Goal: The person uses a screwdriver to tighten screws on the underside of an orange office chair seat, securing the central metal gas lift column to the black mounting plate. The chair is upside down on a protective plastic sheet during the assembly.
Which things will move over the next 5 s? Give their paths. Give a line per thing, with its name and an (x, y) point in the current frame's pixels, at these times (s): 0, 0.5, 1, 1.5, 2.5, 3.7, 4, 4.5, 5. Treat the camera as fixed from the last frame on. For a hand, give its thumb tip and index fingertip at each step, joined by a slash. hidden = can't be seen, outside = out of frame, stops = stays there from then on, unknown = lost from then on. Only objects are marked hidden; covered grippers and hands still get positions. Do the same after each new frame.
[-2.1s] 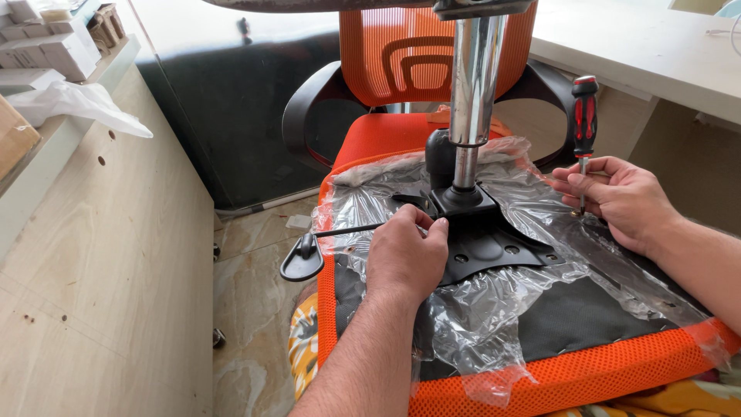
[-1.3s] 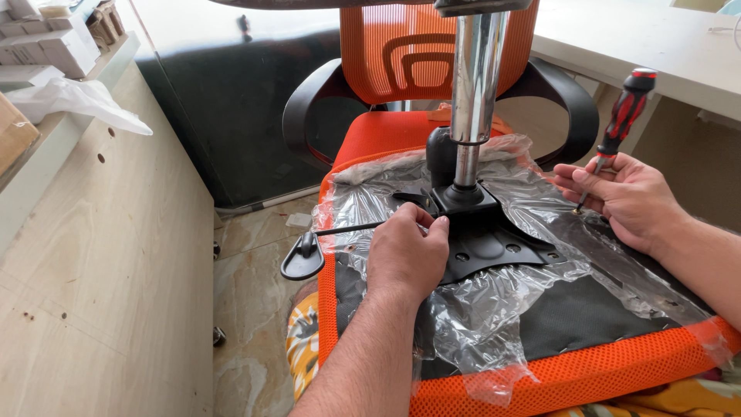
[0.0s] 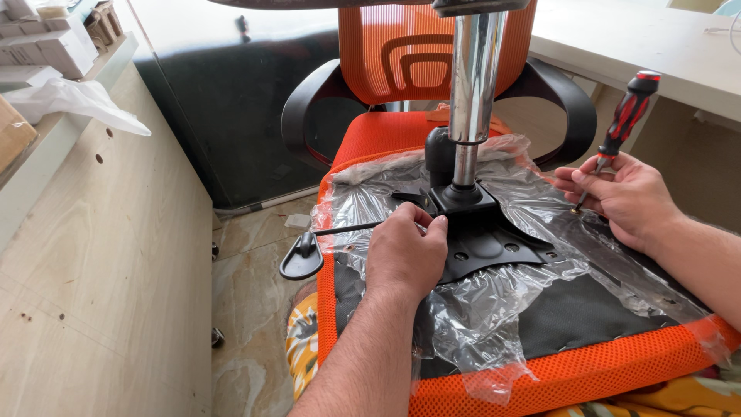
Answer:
red and black screwdriver: (616, 134) (585, 132) (600, 131) (595, 131) (601, 130) (616, 128) (627, 129) (628, 132) (612, 132)
right hand: (579, 173)/(580, 172) (571, 178)/(572, 176) (581, 172)/(573, 172) (576, 174)/(575, 175) (579, 174)/(577, 176) (601, 159)/(596, 162) (593, 162)/(595, 161) (596, 168)/(594, 167) (589, 171)/(583, 170)

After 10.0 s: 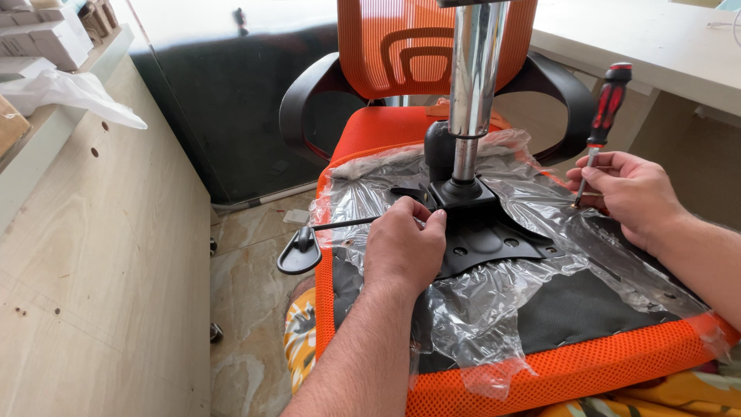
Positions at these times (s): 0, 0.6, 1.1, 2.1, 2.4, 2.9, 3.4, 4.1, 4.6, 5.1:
red and black screwdriver: (601, 127) (603, 128) (603, 128) (610, 131) (613, 132) (607, 129) (611, 129) (616, 130) (614, 131) (609, 130)

